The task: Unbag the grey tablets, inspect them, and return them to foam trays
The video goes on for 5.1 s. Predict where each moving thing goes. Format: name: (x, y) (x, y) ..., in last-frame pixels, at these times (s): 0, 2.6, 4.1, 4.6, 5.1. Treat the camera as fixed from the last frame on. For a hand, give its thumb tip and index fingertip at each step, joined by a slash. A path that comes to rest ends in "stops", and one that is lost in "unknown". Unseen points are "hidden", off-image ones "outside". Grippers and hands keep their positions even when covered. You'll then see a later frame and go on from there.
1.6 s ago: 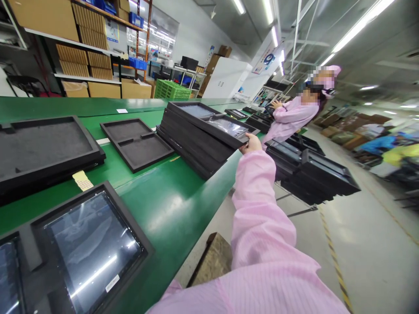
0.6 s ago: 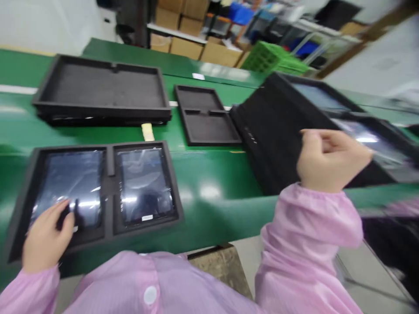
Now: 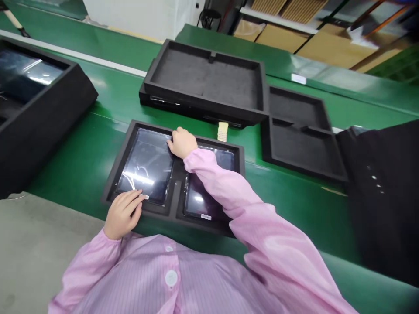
clear plastic film with label: (206, 194) hidden (157, 211) (206, 178) (206, 178)
left hand: (139, 202)/(145, 196) (128, 214)/(129, 206) unknown

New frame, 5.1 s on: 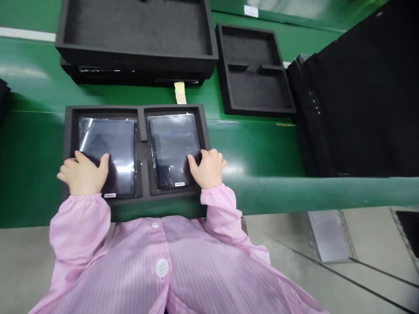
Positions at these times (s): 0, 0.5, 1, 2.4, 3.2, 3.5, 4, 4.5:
grey tablet: (108, 157) (115, 159) hidden (91, 152) (67, 162) (75, 156) (86, 152) (93, 145)
grey tablet: (174, 151) (175, 152) (171, 143) (102, 128) (117, 145) (122, 143) (127, 141) (129, 137)
clear plastic film with label: (174, 151) (175, 152) (171, 142) hidden hidden hidden hidden hidden
left hand: (111, 154)/(81, 153) (102, 147)/(89, 150) unknown
right hand: (189, 156)/(196, 156) (186, 151)/(195, 140) (183, 146)/(192, 129) (115, 158)/(123, 144) (95, 221)/(101, 163) (103, 172)/(107, 167) (121, 161)/(115, 153) (116, 168)/(117, 144)

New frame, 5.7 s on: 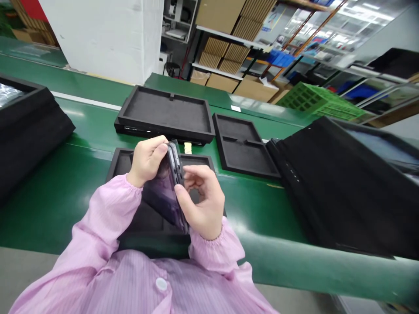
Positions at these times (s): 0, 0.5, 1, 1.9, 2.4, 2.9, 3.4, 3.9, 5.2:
grey tablet: (167, 190) (171, 186) (174, 183) (175, 181) (177, 180) (171, 175) (171, 187) (165, 192) (168, 187)
grey tablet: (180, 179) (189, 170) (191, 174) (192, 177) (190, 175) (183, 169) (182, 182) (175, 185) (181, 181)
left hand: (164, 141)/(164, 157) (180, 149)/(172, 159) (182, 150)/(172, 158) (181, 149)/(170, 157) (177, 147)/(167, 157) (165, 137)/(157, 151) (169, 145)/(167, 158) stops
right hand: (178, 184)/(181, 171) (189, 178)/(186, 176) (196, 175)/(192, 179) (199, 172)/(191, 173) (217, 165)/(214, 172) (204, 167)/(210, 152) (174, 192)/(172, 157) (164, 199)/(168, 161) (179, 188)/(174, 159)

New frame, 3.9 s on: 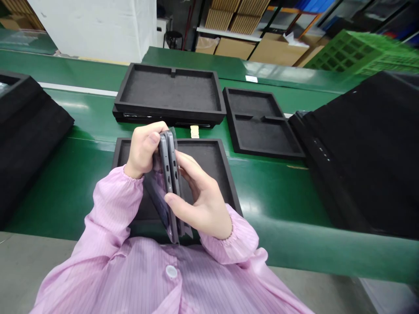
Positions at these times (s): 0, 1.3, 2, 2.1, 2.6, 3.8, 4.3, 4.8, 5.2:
grey tablet: (164, 188) (167, 181) (170, 185) (172, 184) (176, 179) (171, 180) (174, 172) (148, 168) (130, 157)
grey tablet: (175, 179) (182, 174) (187, 172) (188, 168) (193, 171) (186, 175) (191, 167) (154, 161) (137, 151)
left hand: (159, 131)/(163, 148) (161, 129)/(165, 147) (172, 137)/(169, 151) (174, 139)/(169, 151) (173, 139)/(174, 154) (152, 125)/(166, 141) (152, 123)/(161, 137) (101, 119)/(123, 132) (89, 88)/(119, 109)
right hand: (163, 195)/(164, 151) (181, 181)/(172, 147) (180, 174)/(177, 154) (180, 172)/(178, 155) (171, 183)/(181, 159) (185, 155)/(171, 154) (185, 163)/(179, 151) (171, 199)/(163, 173) (153, 202)/(147, 182)

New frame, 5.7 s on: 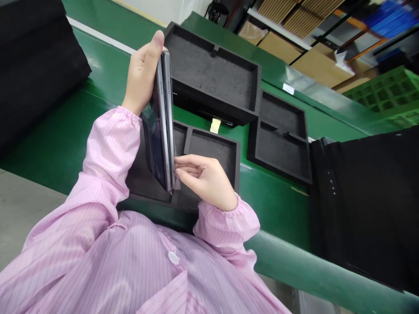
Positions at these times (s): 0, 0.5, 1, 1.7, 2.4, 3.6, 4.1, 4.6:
grey tablet: (159, 126) (161, 129) (167, 134) (168, 137) (172, 145) (195, 167) (198, 169) (196, 173)
grey tablet: (170, 122) (172, 124) (179, 129) (179, 133) (185, 142) (214, 158) (222, 159) (224, 161)
left hand: (144, 32)/(162, 70) (155, 28)/(169, 74) (163, 44)/(178, 79) (163, 42)/(182, 80) (182, 45)/(198, 84) (229, 104)/(225, 123) (243, 116)/(225, 128) (248, 124)/(233, 133)
right hand: (175, 173)/(168, 164) (178, 176)/(173, 171) (176, 173)/(174, 171) (180, 174)/(174, 173) (168, 180)/(170, 151) (202, 165)/(201, 144) (209, 165)/(207, 152) (210, 168)/(210, 160)

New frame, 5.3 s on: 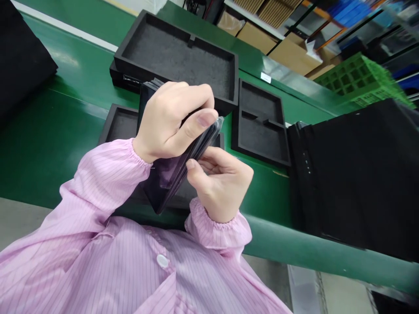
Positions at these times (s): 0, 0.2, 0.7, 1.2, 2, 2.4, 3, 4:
grey tablet: (170, 170) (172, 166) (176, 163) (173, 152) (172, 147) (153, 129) (138, 124) (135, 125)
grey tablet: (200, 150) (198, 149) (200, 147) (191, 141) (193, 137) (167, 121) (154, 113) (151, 115)
left hand: (214, 107)/(201, 123) (215, 104)/(202, 122) (217, 97)/(204, 121) (205, 65)/(206, 107) (202, 71)/(205, 106) (155, 121)/(177, 57) (143, 96)/(160, 55) (145, 120)/(151, 52)
right hand: (186, 161)/(186, 157) (184, 163)/(185, 154) (188, 153)/(191, 156) (184, 151)/(184, 128) (180, 150)/(185, 131) (152, 141)/(159, 108) (145, 135)/(145, 105) (140, 135)/(139, 108)

